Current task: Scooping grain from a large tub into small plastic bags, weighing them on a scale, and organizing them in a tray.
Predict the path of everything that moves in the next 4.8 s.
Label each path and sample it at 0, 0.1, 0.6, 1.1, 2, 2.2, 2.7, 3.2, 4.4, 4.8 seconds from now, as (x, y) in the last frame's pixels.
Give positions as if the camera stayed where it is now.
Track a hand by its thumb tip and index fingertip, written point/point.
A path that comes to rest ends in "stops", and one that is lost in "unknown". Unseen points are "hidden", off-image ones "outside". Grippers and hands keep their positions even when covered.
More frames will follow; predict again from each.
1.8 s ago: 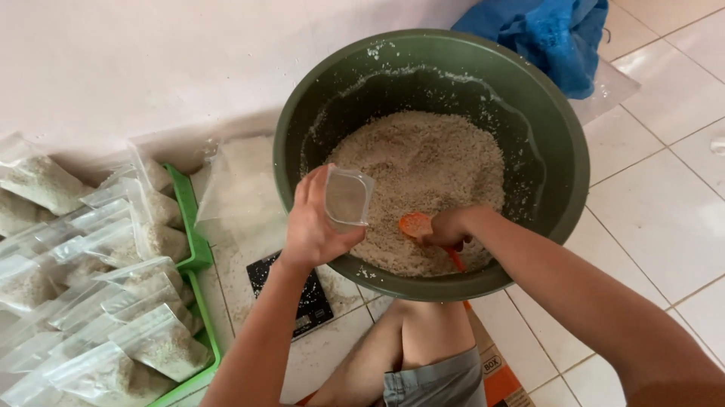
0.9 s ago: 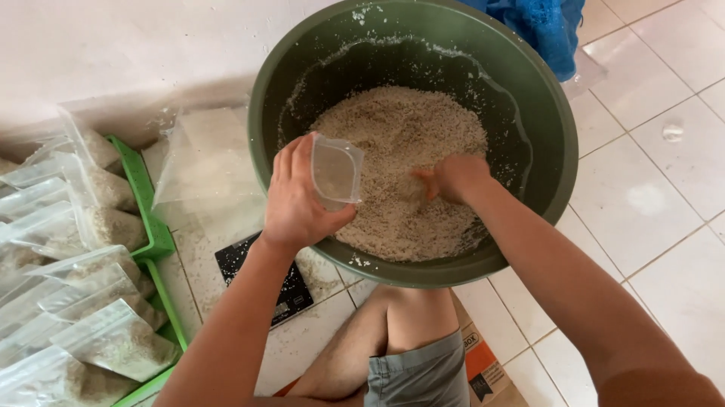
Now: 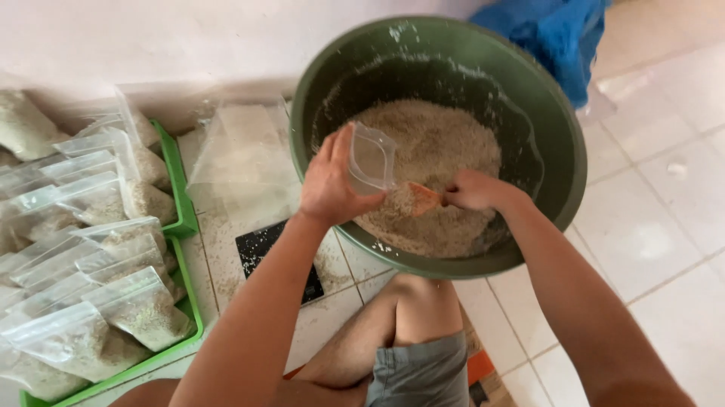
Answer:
orange plastic spoon: (428, 198) (431, 188) (423, 132) (420, 129) (390, 145) (437, 102) (413, 203) (451, 163) (438, 112) (407, 200)
left hand: (380, 198)/(351, 126) (381, 199)/(350, 127) (390, 191)/(349, 129) stops
right hand: (442, 192)/(461, 206) (455, 187)/(475, 203) (461, 148)/(456, 150) (463, 152)/(457, 149) (427, 161)/(435, 165) (467, 115)/(477, 118) (421, 198)/(443, 206) (481, 164)/(489, 193) (460, 133)/(472, 138) (420, 196)/(433, 204)

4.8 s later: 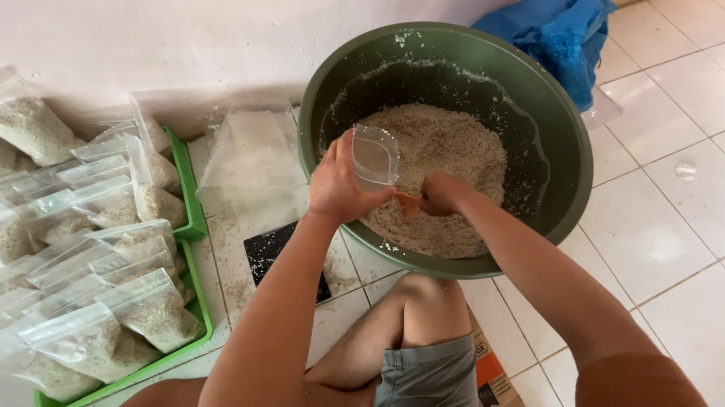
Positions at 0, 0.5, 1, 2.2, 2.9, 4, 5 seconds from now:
orange plastic spoon: (410, 205) (448, 168) (410, 143) (444, 227) (457, 151) (441, 163) (457, 161)
left hand: (393, 192)/(352, 132) (394, 195)/(348, 131) (390, 193)/(336, 123) stops
right hand: (423, 200)/(436, 208) (477, 173)/(494, 189) (437, 165)/(443, 167) (454, 217)/(472, 219) (491, 163)/(488, 171) (458, 173)/(466, 167) (490, 172)/(486, 175)

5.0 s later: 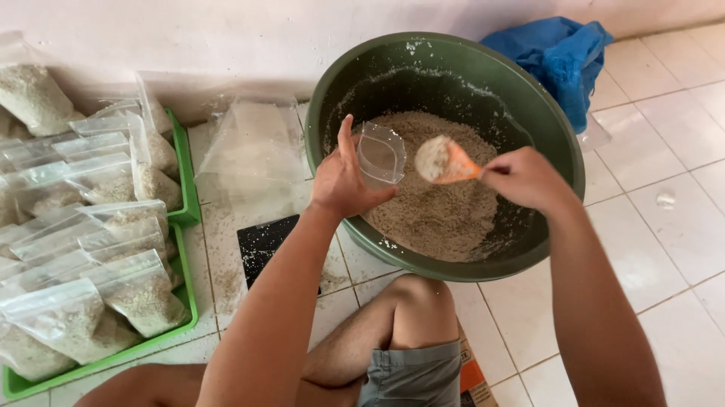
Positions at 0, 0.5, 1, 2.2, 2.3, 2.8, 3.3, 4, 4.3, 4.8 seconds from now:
orange plastic spoon: (458, 166) (423, 142) (445, 121) (449, 134) (437, 133) (441, 122) (409, 196) (447, 134) (404, 148) (442, 134)
right hand: (489, 178)/(483, 182) (444, 163)/(447, 162) (478, 145)/(483, 150) (486, 158)/(479, 158) (468, 156)/(464, 156) (472, 149)/(480, 156) (418, 196)/(429, 205) (482, 160)/(475, 157) (431, 178)/(435, 170) (463, 154)/(471, 164)

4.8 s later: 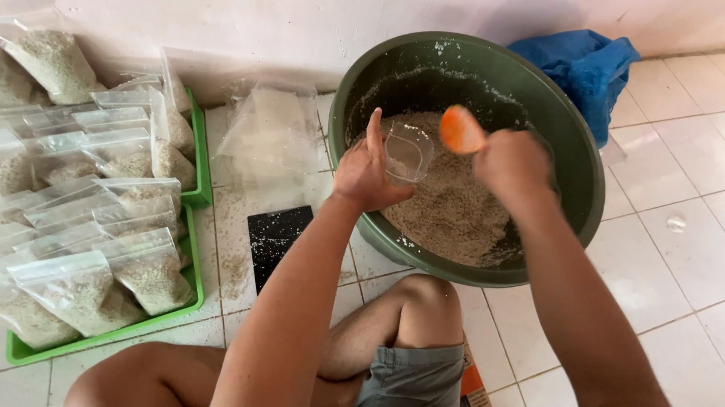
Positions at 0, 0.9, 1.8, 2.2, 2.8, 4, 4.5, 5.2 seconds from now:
orange plastic spoon: (468, 135) (466, 145) (473, 118) (449, 199) (461, 177) (445, 168) (442, 181) (451, 139)
right hand: (487, 155)/(493, 167) (493, 159)/(490, 161) (501, 147)/(505, 158) (458, 195)/(465, 199) (482, 186)/(485, 195) (461, 177)/(469, 189) (454, 185)/(469, 200) (470, 161)/(472, 163)

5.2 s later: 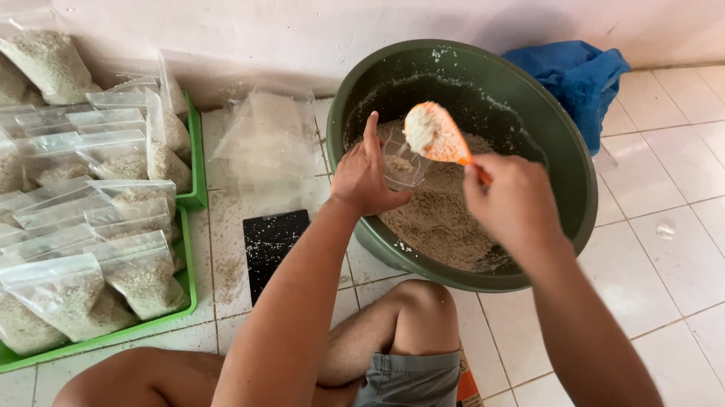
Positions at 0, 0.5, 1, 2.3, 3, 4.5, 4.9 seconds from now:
orange plastic spoon: (447, 144) (472, 149) (456, 241) (456, 241) (456, 241) (456, 241) (451, 233)
small clear zip bag: (403, 162) (404, 161) (403, 162) (354, 252) (289, 267) (280, 245) (280, 245)
left hand: (406, 191)/(369, 115) (406, 192)/(371, 116) (406, 193)/(371, 117) (289, 214)/(259, 177) (258, 255)/(256, 254) (212, 240)/(215, 243) (179, 229)/(196, 234)
right hand: (466, 166)/(468, 168) (492, 171)/(497, 189) (431, 186)/(443, 169) (427, 196)/(430, 192) (316, 241)/(317, 241) (463, 156)/(472, 146) (458, 246)/(490, 242)

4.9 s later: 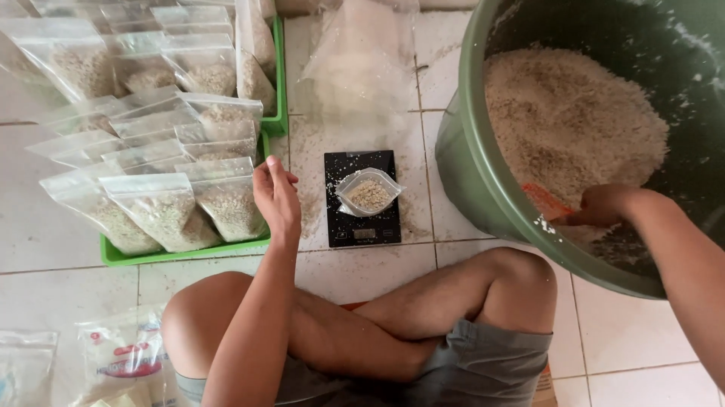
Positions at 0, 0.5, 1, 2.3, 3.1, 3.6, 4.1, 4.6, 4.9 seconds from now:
orange plastic spoon: (555, 208) (550, 207) (567, 212) (567, 212) (567, 212) (547, 223) (568, 187) (590, 171) (619, 149)
left hand: (270, 160)/(284, 167) (294, 155)/(285, 153) (323, 202)/(328, 178) (365, 206)/(361, 173) (347, 190)/(363, 159) (320, 172)/(337, 157) (325, 170)/(340, 156) (321, 166)/(338, 157) (352, 203)/(342, 164)
right hand: (558, 223)/(598, 225) (575, 233)/(576, 212) (669, 131)/(683, 111) (368, 209)/(376, 169) (599, 170)/(600, 167) (559, 232)/(576, 237) (591, 195)/(587, 192) (613, 173)/(604, 177) (658, 172)/(645, 161)

